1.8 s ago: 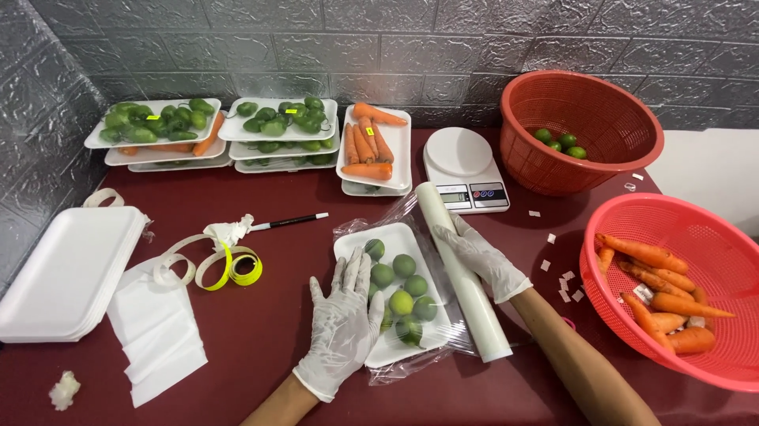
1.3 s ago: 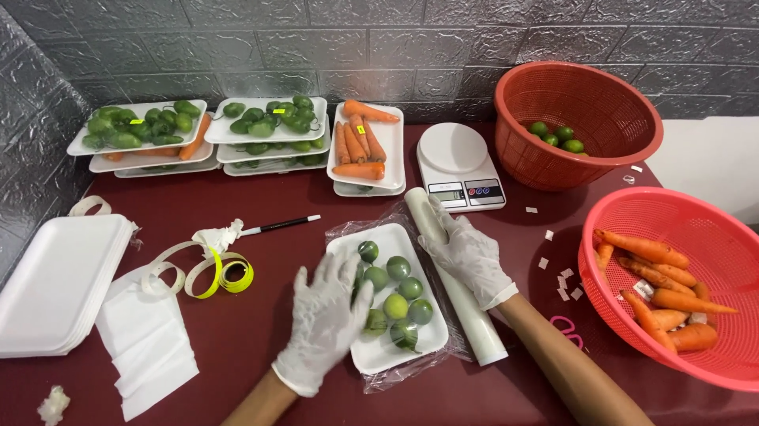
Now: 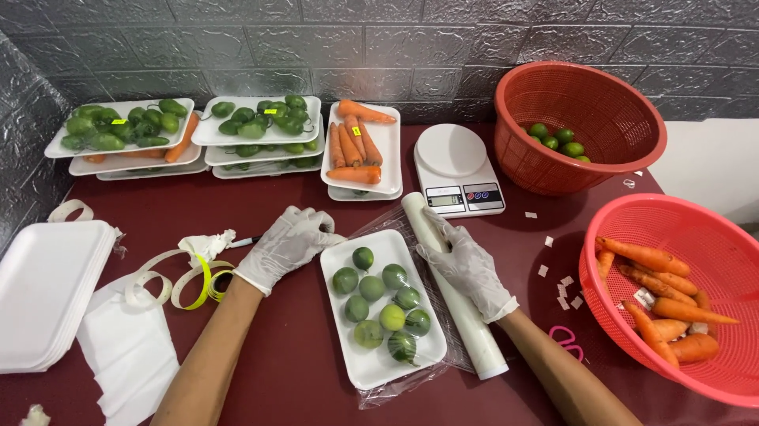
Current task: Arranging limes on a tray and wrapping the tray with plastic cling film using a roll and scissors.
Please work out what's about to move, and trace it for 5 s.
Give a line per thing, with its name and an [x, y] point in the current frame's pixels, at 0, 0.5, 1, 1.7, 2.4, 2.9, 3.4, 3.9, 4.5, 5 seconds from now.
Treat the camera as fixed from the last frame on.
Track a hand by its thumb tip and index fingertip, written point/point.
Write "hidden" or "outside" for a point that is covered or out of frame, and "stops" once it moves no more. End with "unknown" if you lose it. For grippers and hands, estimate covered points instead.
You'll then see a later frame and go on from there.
left hand: [331, 243]/[340, 240] [327, 239]/[343, 235] [389, 223]/[381, 210] [392, 206]/[387, 211] [401, 226]/[387, 210] [417, 248]/[406, 256] [417, 259]/[403, 263] [417, 273]/[409, 265] [432, 304]/[421, 301] [447, 321]/[444, 315]
right hand: [412, 246]/[431, 233] [417, 250]/[428, 219] [416, 248]/[432, 221] [418, 246]/[430, 222] [414, 246]/[430, 224] [421, 239]/[432, 216] [425, 262]/[437, 214] [424, 255]/[434, 213] [422, 243]/[434, 225] [424, 244]/[435, 225]

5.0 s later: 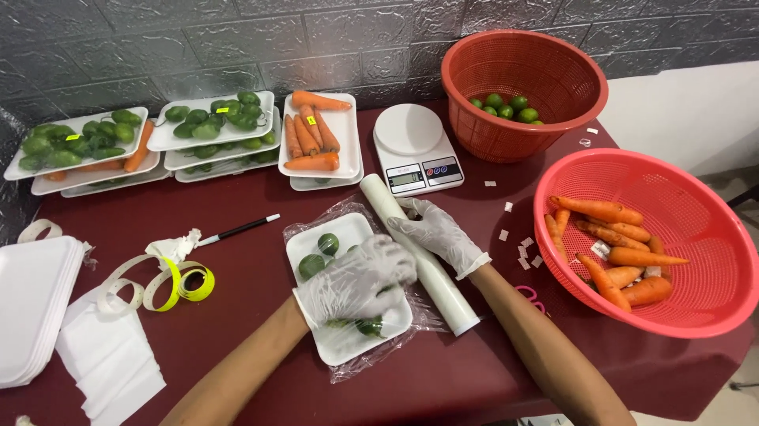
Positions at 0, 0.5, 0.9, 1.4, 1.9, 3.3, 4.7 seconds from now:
left hand: [406, 292]/[406, 287] [405, 324]/[403, 317] [404, 352]/[418, 323] [343, 393]/[339, 365] [316, 372]/[333, 375] [355, 361]/[368, 355] [291, 245]/[281, 220]
right hand: [384, 222]/[396, 204] [387, 222]/[397, 203] [392, 225]/[397, 206] [397, 340]/[400, 302] [436, 316]/[411, 315] [415, 339]/[393, 333] [415, 263]/[416, 220]

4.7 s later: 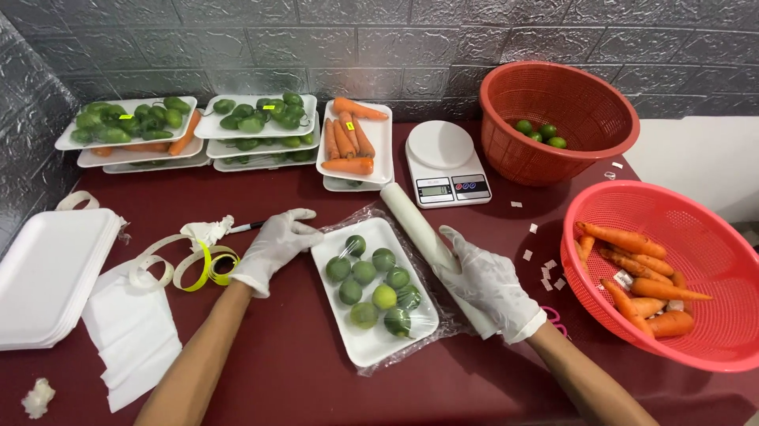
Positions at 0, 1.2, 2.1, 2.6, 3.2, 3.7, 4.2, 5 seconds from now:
white foam tray of limes: [374, 290] [366, 316] [368, 316] [376, 319] stops
roll of cling film: [439, 260] [387, 238] [393, 236] [380, 238] [377, 239] [375, 244] [378, 247] [376, 241]
pink-handled scissors: [549, 322] [549, 322] [549, 322] [549, 322] [549, 322] [549, 322] [531, 332] [501, 282]
left hand: [322, 240]/[312, 215] [303, 258]/[286, 244] [328, 249]/[299, 225] [331, 274]/[293, 227] [324, 261]/[289, 230] [266, 219]/[266, 206] [311, 258]/[320, 230] [307, 246]/[316, 223]
right hand: [441, 270]/[445, 228] [405, 252]/[401, 223] [451, 277]/[464, 254] [434, 270]/[453, 245] [433, 275]/[455, 253] [455, 269]/[460, 252] [553, 337]/[528, 322] [520, 293]/[504, 266]

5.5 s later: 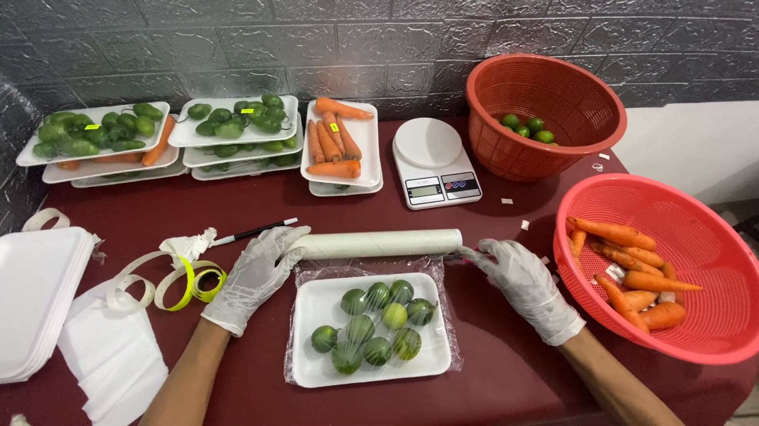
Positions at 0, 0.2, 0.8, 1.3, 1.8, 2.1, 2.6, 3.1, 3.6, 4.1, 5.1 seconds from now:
roll of cling film: [372, 244] [373, 246] [374, 244] [373, 243] [371, 243] [372, 243] [370, 241] [369, 241] [370, 240] [370, 240] [354, 242]
pink-handled scissors: [477, 257] [478, 256] [465, 251] [459, 250] [452, 251] [442, 251] [419, 250] [410, 251] [393, 250] [372, 252] [330, 252]
left hand: [306, 250]/[308, 231] [307, 251]/[310, 231] [307, 249]/[309, 230] [306, 250]/[307, 231] [307, 249]/[309, 230] [306, 249]/[309, 229] [307, 247]/[309, 227] [305, 247]/[308, 229] [305, 247]/[308, 226] [304, 247]/[308, 228] [284, 233]/[306, 227]
right hand: [487, 273]/[478, 255] [476, 270]/[477, 245] [482, 275]/[469, 252] [456, 269]/[453, 246] [458, 271]/[457, 248] [453, 275]/[445, 252] [425, 258]/[428, 242] [414, 262]/[413, 237] [399, 259]/[399, 240] [382, 261]/[385, 254] [341, 259]/[348, 256]

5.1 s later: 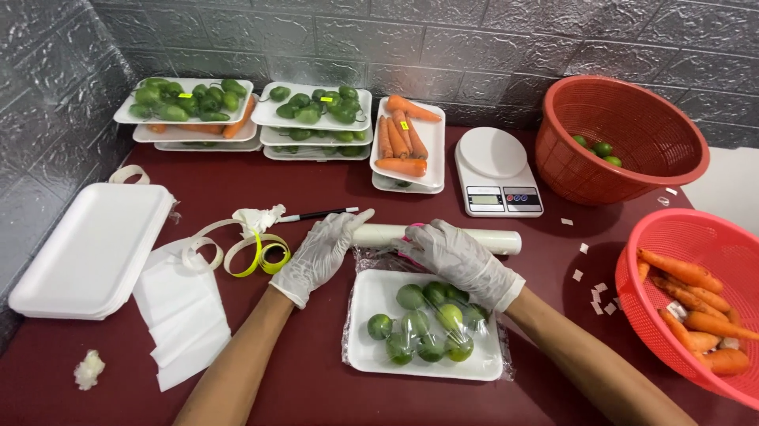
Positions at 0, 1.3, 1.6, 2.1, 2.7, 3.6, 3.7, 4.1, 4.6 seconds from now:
roll of cling film: [432, 239] [427, 229] [428, 230] [440, 214] stops
pink-handled scissors: [402, 246] [531, 272] [558, 263] stops
left hand: [359, 221]/[375, 218] [349, 219]/[356, 206] [353, 222]/[359, 203] [460, 266]/[453, 250] [481, 272]/[480, 273] [465, 271]/[460, 275] [465, 271]/[462, 273] [460, 280]/[457, 276] [446, 270]/[445, 243]
right hand: [407, 255]/[413, 253] [515, 286]/[522, 274] [483, 291]/[487, 276] [479, 275]/[486, 275] [480, 278]/[484, 263] [479, 275]/[477, 266] [475, 282]/[476, 268] [466, 280]/[470, 274] [452, 278]/[453, 270]

